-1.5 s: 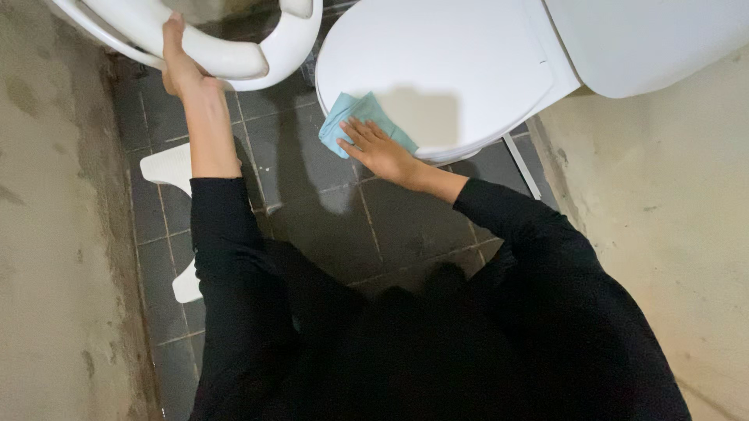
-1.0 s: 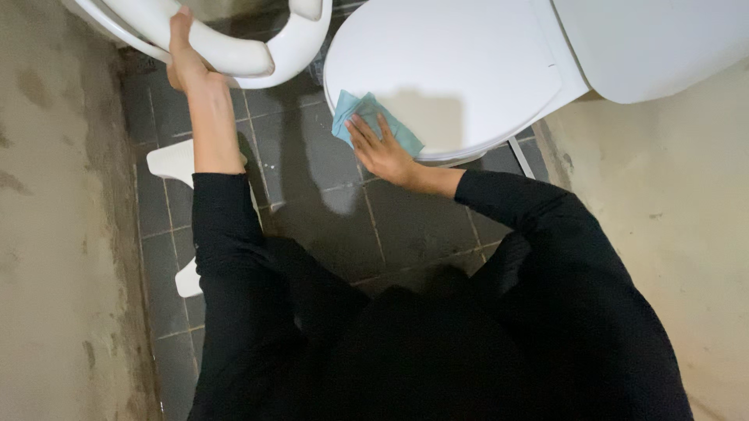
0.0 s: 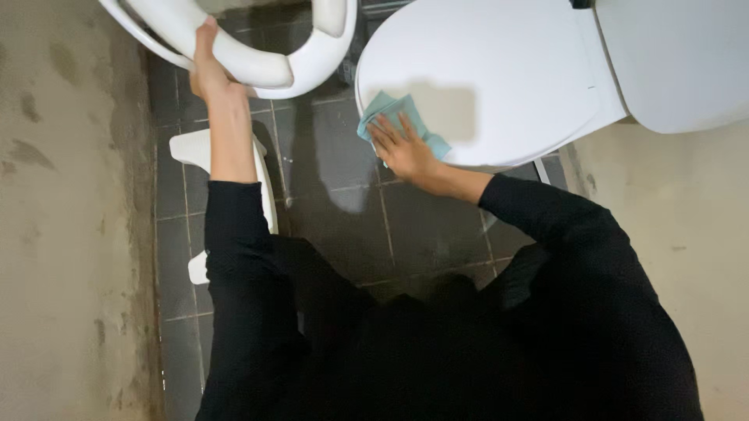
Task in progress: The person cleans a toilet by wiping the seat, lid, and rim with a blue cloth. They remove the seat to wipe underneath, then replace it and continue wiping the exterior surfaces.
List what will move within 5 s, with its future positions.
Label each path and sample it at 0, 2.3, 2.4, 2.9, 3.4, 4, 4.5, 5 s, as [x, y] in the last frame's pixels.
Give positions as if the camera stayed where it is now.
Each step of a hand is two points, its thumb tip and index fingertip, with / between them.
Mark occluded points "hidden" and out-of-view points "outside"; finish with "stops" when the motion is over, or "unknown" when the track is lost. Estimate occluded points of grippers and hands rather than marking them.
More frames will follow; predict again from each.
blue cleaning cloth: [398, 120] [562, 54] [541, 89] [533, 118] [376, 121] outside [523, 83] [528, 160]
white child potty training seat: [240, 35] [388, 38] [381, 34] [362, 30] [322, 22] outside [388, 28] [449, 80]
left hand: [207, 17]/[212, 28] [358, 11]/[352, 19] [351, 15]/[346, 24] [340, 14]/[337, 24] [300, 11]/[306, 15] outside outside [427, 34]/[424, 21]
right hand: [390, 149]/[375, 134] [604, 79]/[586, 56] [554, 106]/[544, 87] [523, 144]/[527, 117] [371, 154]/[361, 125] [443, 0]/outside [514, 101]/[515, 94] [518, 191]/[521, 160]

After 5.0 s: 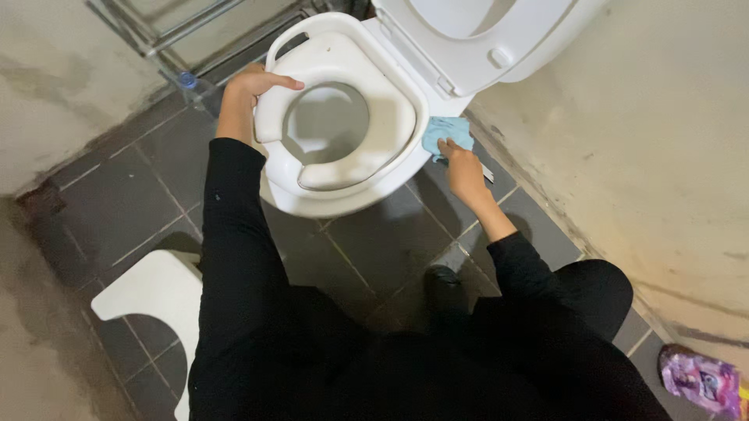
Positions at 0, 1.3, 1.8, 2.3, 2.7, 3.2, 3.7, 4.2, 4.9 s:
blue cleaning cloth: [446, 136] hidden hidden hidden [284, 160] [341, 189] [441, 139] [412, 30] [428, 123]
white child potty training seat: [339, 111] [286, 35] [240, 33] [99, 86] [119, 93] [285, 81] [324, 111] [321, 87] [316, 90]
white hinged toilet seat ring: [468, 37] hidden hidden hidden [335, 133] stops
left hand: [296, 87]/[286, 77] [232, 43]/[222, 39] [193, 49]/[183, 55] [29, 65]/[30, 70] [100, 69]/[86, 67] [233, 49]/[218, 41] [286, 75]/[259, 57] [299, 97]/[270, 72] [277, 184]/[261, 178]

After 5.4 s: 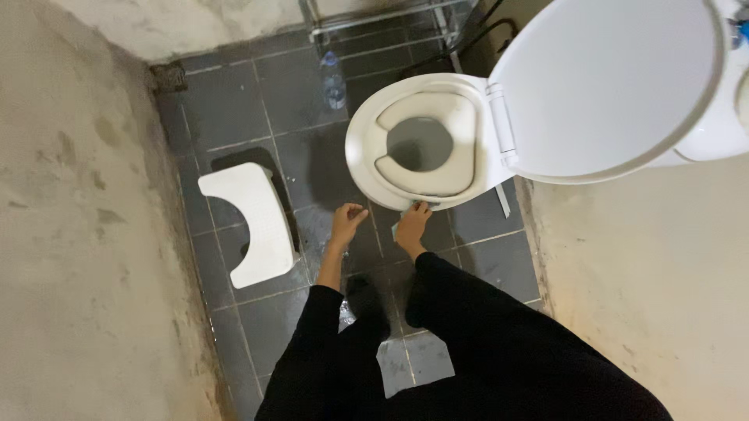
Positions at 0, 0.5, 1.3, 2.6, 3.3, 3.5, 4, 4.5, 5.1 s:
blue cleaning cloth: [410, 215] [368, 194] [441, 227] [578, 105] [701, 41] outside outside outside outside
white child potty training seat: [426, 140] [426, 140] [426, 140] [459, 40] [552, 58] [557, 37] outside outside outside
left hand: [368, 210]/[362, 207] [359, 194]/[358, 190] [424, 213]/[435, 204] [392, 96]/[340, 76] [452, 88]/[396, 23] [466, 61]/outside outside outside outside
right hand: [406, 210]/[414, 201] [366, 224]/[363, 208] [449, 219]/[446, 216] [585, 84]/[575, 94] [721, 21]/[695, 33] outside outside outside outside

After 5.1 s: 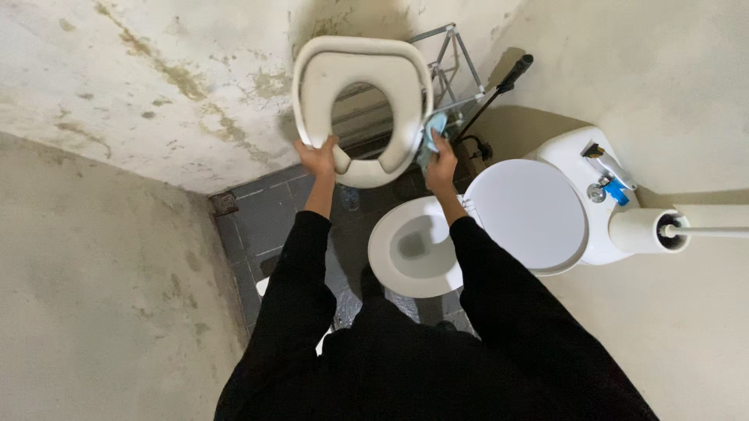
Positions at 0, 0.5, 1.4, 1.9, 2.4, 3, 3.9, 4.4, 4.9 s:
blue cleaning cloth: [433, 133] [455, 208] [598, 215] [613, 267] [599, 227] [593, 265] [545, 284] [487, 236] [400, 244]
white child potty training seat: [360, 110] [344, 105] [382, 108] [382, 108] [382, 108] [382, 108] hidden hidden hidden
white toilet lid: [527, 215] [527, 215] [527, 215] [537, 228] [534, 230] [531, 235] [552, 248] stops
left hand: [335, 135]/[308, 135] [331, 128]/[309, 144] [495, 160]/[490, 149] [577, 207]/[592, 200] [572, 209]/[581, 207] [552, 222]/[579, 207] [418, 277]/[417, 265] [401, 266]/[404, 259] [391, 264]/[392, 259]
right hand: [438, 151]/[435, 129] [462, 201]/[467, 190] [574, 218]/[591, 195] [595, 274]/[612, 261] [588, 243]/[602, 224] [579, 282]/[593, 268] [539, 294]/[536, 286] [486, 248]/[485, 235] [412, 245]/[405, 235]

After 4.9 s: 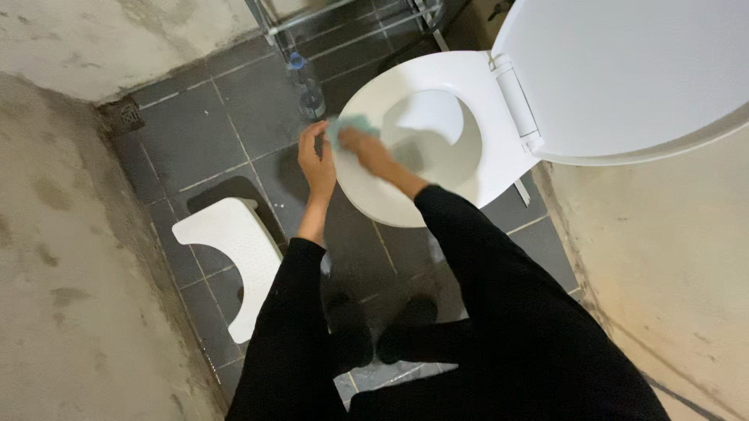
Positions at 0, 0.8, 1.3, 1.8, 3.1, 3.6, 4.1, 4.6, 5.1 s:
blue cleaning cloth: [350, 129] [338, 129] [352, 89] [346, 127] [475, 186] [351, 142] [488, 158] [467, 189] [359, 161]
left hand: [327, 138]/[327, 127] [311, 146]/[314, 135] [343, 114]/[343, 97] [342, 144]/[347, 133] [459, 195]/[467, 192] [335, 161]/[349, 155] [469, 170]/[468, 162] [445, 192]/[454, 187] [346, 179]/[354, 170]
right hand: [368, 130]/[356, 112] [363, 121]/[354, 111] [362, 93]/[354, 84] [355, 136]/[346, 138] [467, 204]/[465, 196] [348, 165]/[343, 149] [488, 176]/[475, 166] [469, 205]/[463, 192] [363, 178]/[359, 165]

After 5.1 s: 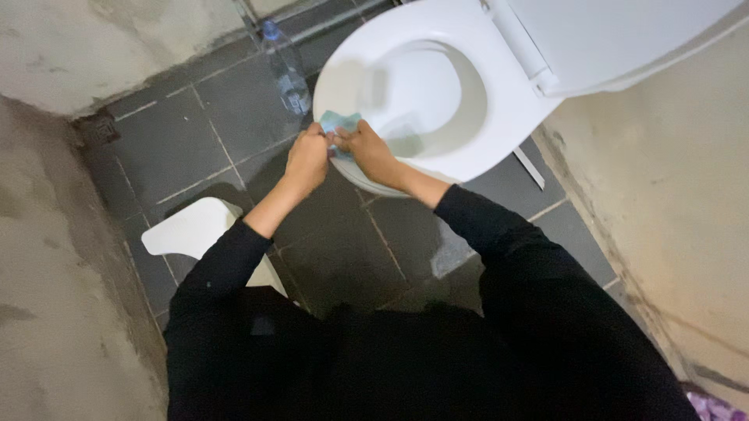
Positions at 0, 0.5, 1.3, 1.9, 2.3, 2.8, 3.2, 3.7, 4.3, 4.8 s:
blue cleaning cloth: [339, 126] [372, 1] [533, 37] [531, 5] [513, 11] [465, 143] [345, 101] [363, 138] [328, 110] [465, 136]
left hand: [328, 148]/[335, 137] [364, 12]/[363, 15] [506, 58]/[515, 49] [512, 16]/[515, 10] [495, 23]/[499, 19] [441, 146]/[445, 143] [333, 102]/[332, 100] [342, 146]/[345, 138] [319, 132]/[318, 124] [442, 167]/[448, 155]
right hand: [346, 144]/[341, 132] [377, 19]/[368, 12] [527, 69]/[520, 52] [525, 33]/[524, 19] [511, 31]/[503, 26] [465, 157]/[455, 140] [351, 109]/[344, 99] [367, 142]/[361, 144] [336, 124]/[327, 117] [472, 163]/[462, 149]

